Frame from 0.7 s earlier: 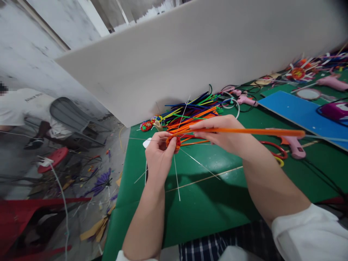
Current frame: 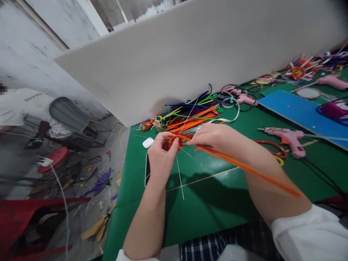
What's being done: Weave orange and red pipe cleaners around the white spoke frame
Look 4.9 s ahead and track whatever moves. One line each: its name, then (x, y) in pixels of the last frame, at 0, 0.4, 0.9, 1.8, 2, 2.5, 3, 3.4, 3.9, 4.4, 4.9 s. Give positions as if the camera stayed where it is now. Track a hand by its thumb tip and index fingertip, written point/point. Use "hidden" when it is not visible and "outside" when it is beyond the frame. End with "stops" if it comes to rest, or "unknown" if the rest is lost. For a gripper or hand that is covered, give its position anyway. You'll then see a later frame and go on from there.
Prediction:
white spoke frame with woven orange and red center: (175, 144) (176, 143) (176, 144) (178, 143) (178, 143) (176, 143) (177, 142) (177, 142) (176, 142) (177, 144) (183, 151)
long orange pipe cleaner: (234, 162) (234, 174) (236, 165) (237, 172) (230, 172) (216, 185) (215, 191) (213, 194) (227, 195) (239, 149) (216, 129)
left hand: (179, 139)/(175, 137) (181, 139)/(177, 137) (181, 140)/(177, 137) (182, 141)/(180, 134) (182, 140)/(179, 134) (181, 140)/(179, 136) (181, 140)/(179, 136) (181, 140)/(177, 136) (180, 140)/(177, 137) (182, 143)/(180, 139) (186, 150)/(187, 148)
right hand: (196, 145)/(189, 149) (192, 142)/(186, 145) (190, 149)/(185, 149) (189, 145)/(190, 144) (191, 145)/(192, 144) (197, 147)/(189, 150) (195, 149)/(186, 151) (192, 148)/(184, 151) (189, 149)/(179, 154) (189, 146)/(181, 148) (208, 136)/(205, 136)

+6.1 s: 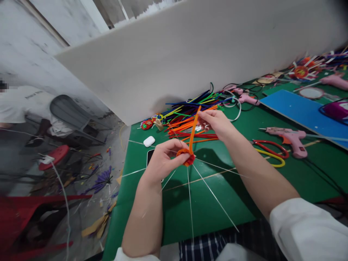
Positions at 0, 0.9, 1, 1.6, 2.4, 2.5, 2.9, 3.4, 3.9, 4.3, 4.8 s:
white spoke frame with woven orange and red center: (186, 157) (179, 156) (179, 155) (178, 150) (176, 146) (175, 146) (174, 145) (173, 143) (178, 144) stops
long orange pipe cleaner: (196, 121) (192, 142) (192, 142) (192, 140) (187, 140) (187, 140) (187, 140) (187, 143) (194, 145) (197, 144) (211, 148)
left hand: (190, 156)/(187, 153) (182, 152)/(181, 145) (180, 150)/(180, 144) (181, 145)/(177, 142) (179, 141)/(174, 138) (179, 141)/(173, 138) (177, 140)/(172, 138) (177, 140)/(173, 137) (182, 142)/(179, 139) (182, 140)/(178, 138) (180, 139)/(176, 137)
right hand: (198, 113)/(198, 122) (189, 146)/(180, 144) (189, 146)/(180, 143) (189, 144)/(181, 142) (187, 142)/(183, 142) (186, 142)/(183, 142) (186, 143)/(181, 144) (189, 144)/(182, 146) (196, 148)/(195, 154) (201, 144)/(197, 144) (195, 143)/(193, 143)

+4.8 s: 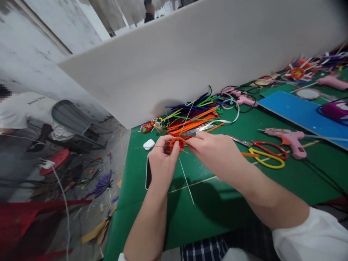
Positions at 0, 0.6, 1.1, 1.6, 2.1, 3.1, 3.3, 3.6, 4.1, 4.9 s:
white spoke frame with woven orange and red center: (177, 145) (177, 145) (179, 147) (183, 148) (182, 150) (173, 168) (170, 157) (173, 154) stops
long orange pipe cleaner: (209, 150) (207, 150) (208, 150) (207, 150) (211, 138) (195, 141) (192, 137) (193, 131) (201, 137) (190, 142)
left hand: (178, 142)/(175, 139) (180, 142)/(177, 139) (182, 144)/(185, 141) (184, 147)/(187, 142) (185, 149)/(189, 148) (177, 161)/(181, 161) (173, 151)/(174, 149) (176, 148)/(175, 143) (177, 147)/(177, 145) (178, 147)/(174, 142)
right hand: (193, 145)/(192, 145) (195, 148)/(192, 151) (197, 150)/(194, 155) (196, 148)/(195, 150) (201, 139)/(203, 141) (198, 137)/(199, 140) (194, 136)/(195, 139) (188, 139)/(181, 138) (185, 144)/(182, 147) (181, 144)/(180, 147)

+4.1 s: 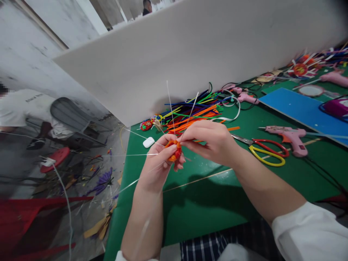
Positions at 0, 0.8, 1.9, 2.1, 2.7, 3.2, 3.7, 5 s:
white spoke frame with woven orange and red center: (173, 151) (171, 151) (168, 148) (167, 147) (171, 147) (176, 154) (177, 155) (175, 147)
long orange pipe cleaner: (201, 135) (190, 140) (188, 141) (185, 141) (184, 137) (187, 143) (187, 143) (196, 136)
left hand: (177, 145)/(177, 143) (177, 145)/(173, 140) (175, 140)/(169, 138) (173, 139)/(169, 137) (169, 160)/(171, 137) (170, 169)/(177, 145) (185, 150)/(179, 148) (181, 145)/(178, 145)
right hand: (185, 142)/(181, 146) (181, 142)/(180, 145) (180, 149)/(177, 146) (178, 146)/(175, 144) (180, 143)/(176, 140) (184, 149)/(181, 147) (185, 149)/(180, 149) (188, 141)/(187, 143)

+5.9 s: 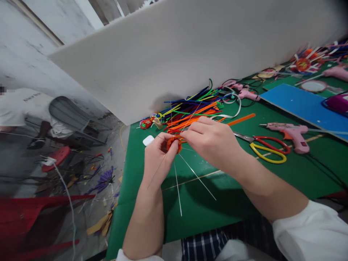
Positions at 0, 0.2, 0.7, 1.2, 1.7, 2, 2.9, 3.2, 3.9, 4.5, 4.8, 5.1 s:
white spoke frame with woven orange and red center: (173, 145) (174, 144) (173, 144) (173, 143) (176, 143) (179, 145) (187, 174) (180, 172) (173, 152) (171, 146) (169, 145) (172, 144)
long orange pipe cleaner: (227, 125) (229, 135) (228, 136) (229, 142) (229, 143) (230, 140) (196, 145) (191, 143) (186, 138) (184, 135) stops
left hand: (179, 141)/(176, 141) (179, 141)/(177, 140) (177, 140)/(172, 139) (179, 140)/(173, 138) (179, 142)/(177, 142) (181, 144)/(179, 145) (195, 174)/(190, 174) (187, 167)/(181, 166) (178, 146)/(172, 147) (177, 140)/(169, 142) (175, 138)/(167, 142) (180, 139)/(174, 135)
right hand: (190, 136)/(188, 139) (189, 139)/(187, 141) (188, 140)/(187, 143) (188, 138)/(186, 139) (188, 139)/(190, 143) (188, 139)/(191, 142) (201, 138)/(201, 142) (195, 139)/(195, 142) (183, 143)/(180, 144) (183, 139)/(180, 141) (181, 141)/(178, 142) (182, 137)/(180, 139)

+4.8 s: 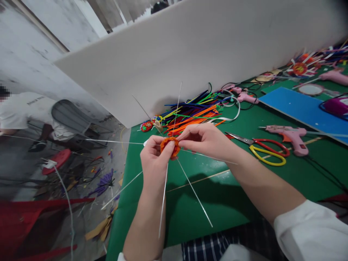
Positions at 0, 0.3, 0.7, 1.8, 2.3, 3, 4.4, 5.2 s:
white spoke frame with woven orange and red center: (170, 148) (173, 147) (172, 146) (173, 147) (174, 146) (175, 146) (172, 155) (170, 146)
left hand: (175, 141)/(168, 144) (181, 142)/(174, 138) (180, 142)/(175, 139) (180, 143)/(177, 139) (180, 144)/(179, 139) (180, 144)/(178, 139) (180, 152)/(175, 149) (175, 141)/(171, 138)
right hand: (181, 144)/(178, 144) (182, 140)/(180, 142) (181, 141)/(181, 143) (188, 146)/(182, 148) (192, 144)/(188, 146) (190, 139)/(190, 143) (183, 143)/(182, 144) (179, 141)/(178, 141)

